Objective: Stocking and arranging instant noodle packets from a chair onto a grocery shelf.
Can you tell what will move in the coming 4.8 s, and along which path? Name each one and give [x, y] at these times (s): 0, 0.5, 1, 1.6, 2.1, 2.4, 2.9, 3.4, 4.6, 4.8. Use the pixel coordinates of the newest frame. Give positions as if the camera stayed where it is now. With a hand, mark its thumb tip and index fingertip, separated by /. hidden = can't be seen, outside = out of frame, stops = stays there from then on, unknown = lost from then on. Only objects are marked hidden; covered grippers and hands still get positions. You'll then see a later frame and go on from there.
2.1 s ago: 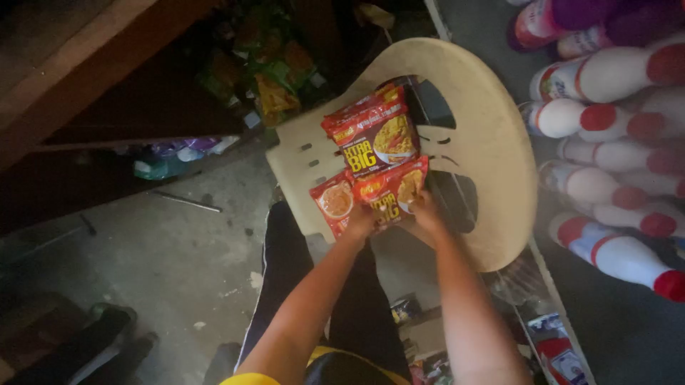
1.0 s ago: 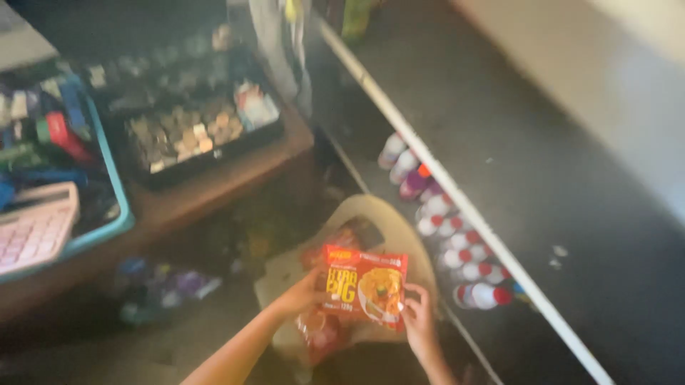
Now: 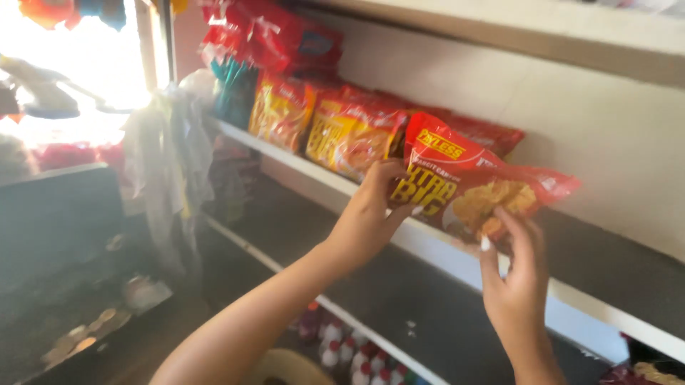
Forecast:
red and brown Xtra Big noodle packet: [474, 187] [453, 155] [466, 145] [496, 179] stops
red and brown Xtra Big noodle packet: [283, 360] [283, 360] [283, 360] [283, 360] [283, 360] [283, 360] [283, 360] [278, 358] [318, 375] [355, 355]
left hand: [413, 210]/[403, 173] [411, 158]/[413, 137] [437, 174]/[440, 142] [339, 284]/[325, 239] [294, 372]/[274, 338] outside/[271, 370] outside outside outside/[288, 383] outside/[312, 333]
right hand: [489, 244]/[501, 209] [448, 194]/[464, 168] [467, 195]/[468, 184] [435, 291]/[432, 262] [346, 384]/[337, 362] outside/[345, 384] [330, 377]/[329, 355] [313, 383]/[316, 363] outside/[375, 372] outside/[408, 373]

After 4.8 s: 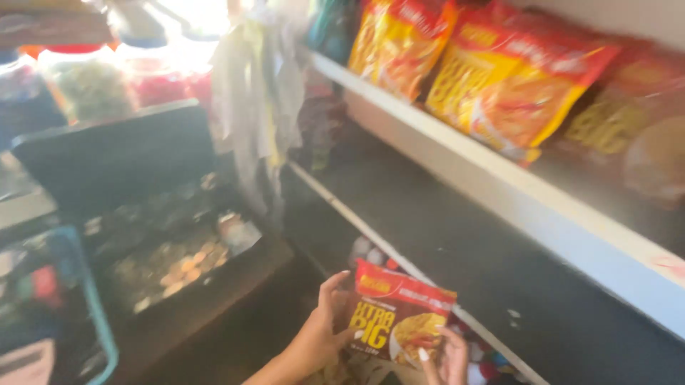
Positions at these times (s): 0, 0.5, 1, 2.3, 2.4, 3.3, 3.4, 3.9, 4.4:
red and brown Xtra Big noodle packet: [398, 319] [640, 250] [625, 139] hidden hidden hidden hidden hidden hidden
red and brown Xtra Big noodle packet: [347, 359] [347, 359] [347, 359] [347, 359] [347, 359] [359, 363] [357, 362] [351, 383] [344, 382]
left hand: [358, 333]/[349, 281] [505, 240]/[535, 208] [545, 146]/[577, 103] [358, 327]/[353, 283] [346, 335]/[340, 297] outside/[345, 373] [348, 380]/[354, 376] outside [329, 375]/[336, 362]
right hand: [423, 349]/[442, 328] [619, 327]/[682, 285] [627, 204]/[666, 144] [441, 333]/[439, 305] [410, 337]/[403, 310] [360, 382]/[372, 349] outside/[367, 355] outside outside/[385, 378]

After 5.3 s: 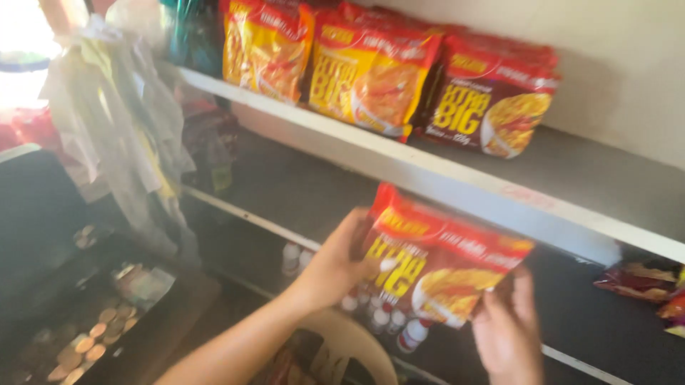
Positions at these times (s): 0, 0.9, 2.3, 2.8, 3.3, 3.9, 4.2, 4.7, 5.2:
red and brown Xtra Big noodle packet: [439, 263] [485, 125] [491, 111] stops
red and brown Xtra Big noodle packet: [294, 341] [294, 341] [294, 341] [294, 341] [294, 341] [302, 348] [312, 366] outside [426, 281]
left hand: [389, 264]/[390, 218] [441, 115]/[460, 59] [368, 257]/[358, 211] [304, 352]/[290, 323] [292, 379]/[282, 372] [300, 362]/[296, 351] [299, 373]/[299, 364] outside/[281, 380] [359, 285]/[357, 249]
right hand: [487, 289]/[502, 258] [519, 148]/[562, 105] [451, 249]/[466, 209] [346, 346]/[341, 319] [330, 361]/[324, 333] [317, 354]/[320, 326] [330, 365]/[338, 350] outside/[340, 379] [449, 309]/[470, 276]

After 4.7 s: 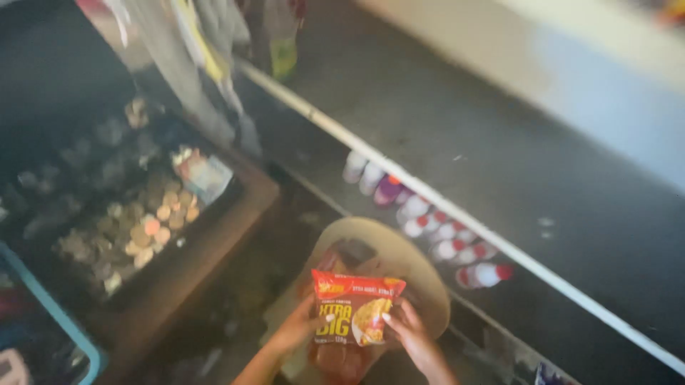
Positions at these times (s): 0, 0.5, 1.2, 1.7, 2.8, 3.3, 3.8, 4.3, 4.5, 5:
red and brown Xtra Big noodle packet: [354, 309] [602, 278] outside outside outside stops
red and brown Xtra Big noodle packet: [370, 297] [370, 297] [370, 297] [370, 297] [370, 297] [370, 297] [370, 297] [357, 270] [350, 267] [345, 274]
left hand: [330, 318]/[331, 289] [505, 267]/[522, 220] outside outside [491, 236]/[497, 159] [344, 292]/[326, 252] [331, 302]/[319, 272] [332, 276]/[325, 272] [336, 272]/[332, 277] [348, 276]/[346, 265]
right hand: [389, 315]/[387, 299] [597, 306]/[642, 271] outside outside outside [392, 282]/[400, 257] [368, 290]/[367, 274] [361, 268]/[365, 251] [355, 263]/[358, 247] [357, 268]/[358, 264]

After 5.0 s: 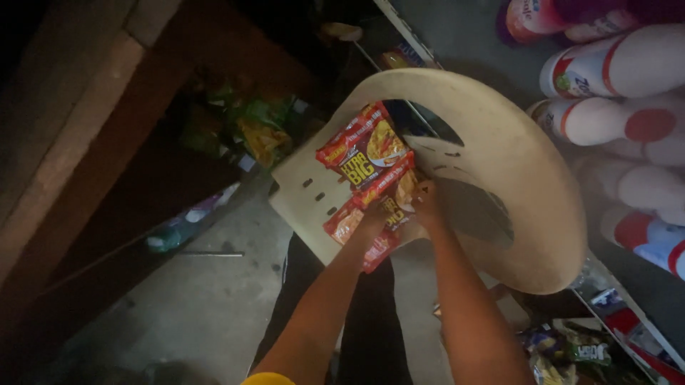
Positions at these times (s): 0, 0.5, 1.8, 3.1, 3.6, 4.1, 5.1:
red and brown Xtra Big noodle packet: [391, 197] [400, 212] outside hidden hidden hidden hidden
left hand: [398, 208]/[397, 192] [394, 223]/[394, 210] outside unknown
right hand: [413, 197]/[415, 190] [426, 220]/[433, 198] outside unknown

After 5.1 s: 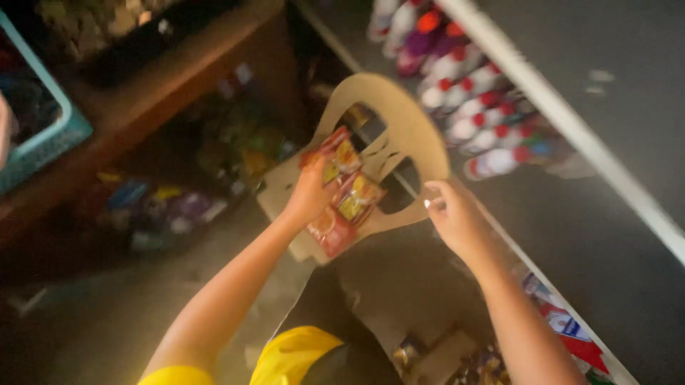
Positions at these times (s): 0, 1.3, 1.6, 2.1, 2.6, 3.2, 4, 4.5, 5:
red and brown Xtra Big noodle packet: [335, 160] [370, 164] [367, 165] [372, 209] [545, 278] hidden outside outside hidden
left hand: [337, 183]/[333, 154] [360, 176]/[358, 175] [350, 170]/[350, 165] [339, 207]/[335, 189] [472, 288]/[502, 223] unknown
right hand: [430, 205]/[429, 185] [393, 169]/[390, 168] [397, 175]/[395, 172] [403, 227]/[405, 223] [575, 321]/[574, 307] unknown

